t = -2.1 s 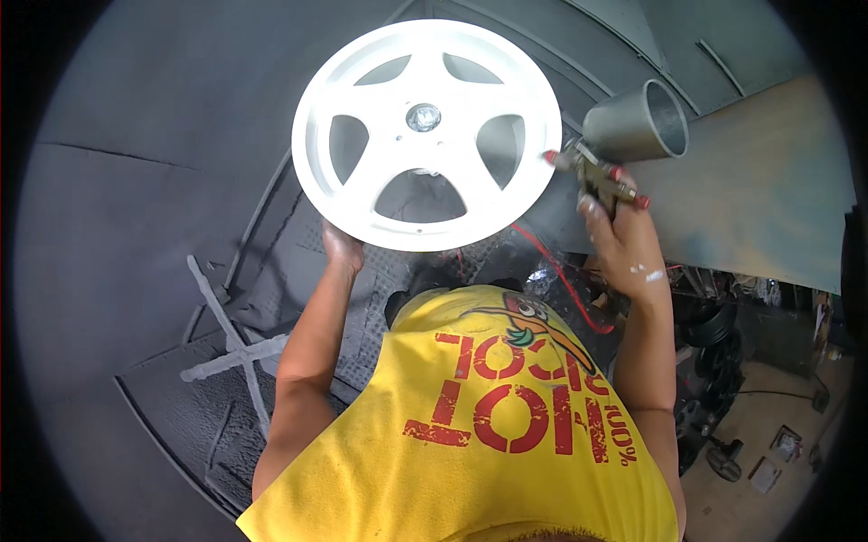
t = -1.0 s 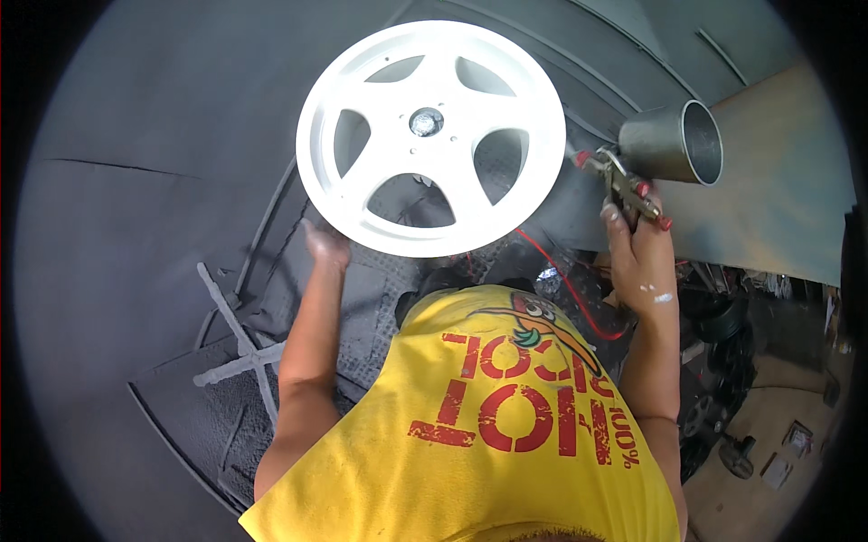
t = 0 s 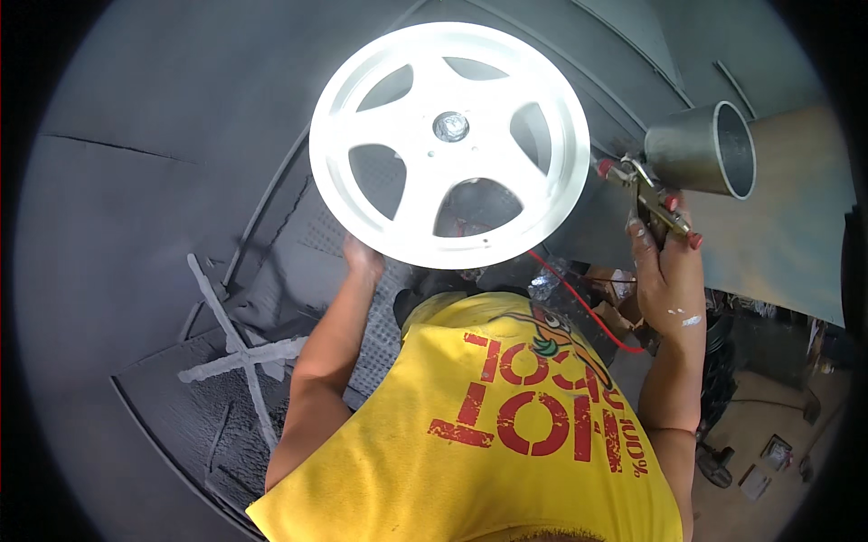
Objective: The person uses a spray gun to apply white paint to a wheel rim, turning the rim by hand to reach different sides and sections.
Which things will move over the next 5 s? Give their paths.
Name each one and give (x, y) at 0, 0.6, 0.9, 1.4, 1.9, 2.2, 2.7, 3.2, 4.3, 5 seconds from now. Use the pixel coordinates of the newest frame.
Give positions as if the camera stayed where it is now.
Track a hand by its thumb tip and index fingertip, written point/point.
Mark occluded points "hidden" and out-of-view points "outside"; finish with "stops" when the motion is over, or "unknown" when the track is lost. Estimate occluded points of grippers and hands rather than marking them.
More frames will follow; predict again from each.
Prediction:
metal spray gun with paint cup: (654, 184) (638, 186) (593, 78) (448, 170) (628, 266) (592, 276) (577, 265) (561, 268) (651, 92) outside
left hand: (362, 222)/(368, 214) (384, 231)/(382, 223) (367, 208)/(369, 199) (400, 295)/(407, 298) (424, 334)/(441, 344) (428, 324)/(443, 336) (446, 268)/(445, 268) (424, 249)/(434, 250) (367, 214)/(375, 212) (415, 263)/(420, 262)
right hand: (635, 231)/(637, 207) (629, 225)/(634, 202) (583, 105)/(586, 100) (471, 213)/(448, 190) (604, 287)/(611, 268) (573, 299)/(579, 277) (558, 291)/(573, 265) (543, 293)/(554, 269) (637, 116)/(635, 125) (520, 18)/(535, 18)

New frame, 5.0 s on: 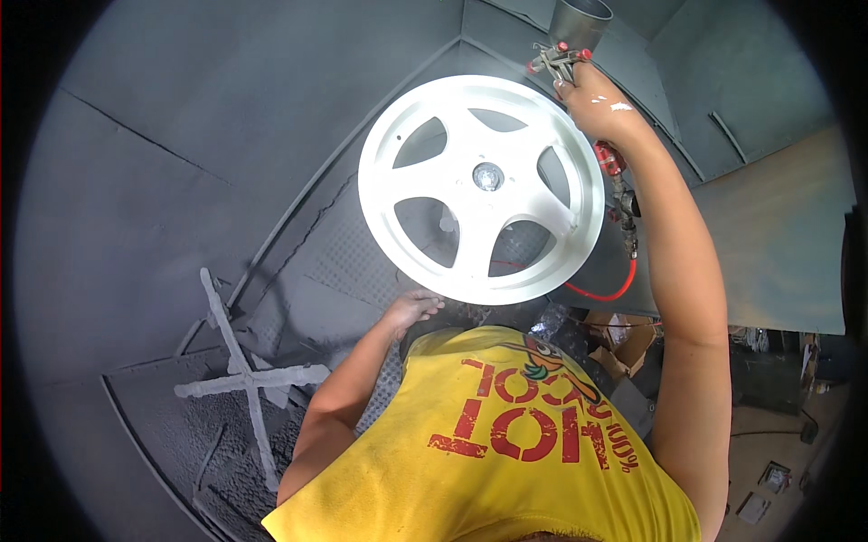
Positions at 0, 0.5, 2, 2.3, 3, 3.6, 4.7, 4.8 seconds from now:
white five-spoke wheel rim: (487, 179) (485, 179) (505, 172) (505, 172) (505, 172) (495, 178) stops
metal spray gun with paint cup: (563, 54) (622, 87) (644, 306) (642, 302) (507, 118) (610, 79) (678, 280) (696, 254)
left hand: (435, 300)/(439, 300) (384, 249)/(389, 246) (516, 333)/(509, 332) (518, 330)/(513, 326) (451, 309)/(460, 297) (459, 310)/(467, 298) (424, 336)/(421, 332) (410, 343)/(407, 340)
right hand: (560, 83)/(570, 83) (614, 111)/(620, 109) (647, 335)/(637, 316) (649, 331)/(634, 314) (515, 161)/(523, 167) (607, 109)/(612, 112) (669, 309)/(675, 281) (684, 287)/(691, 263)

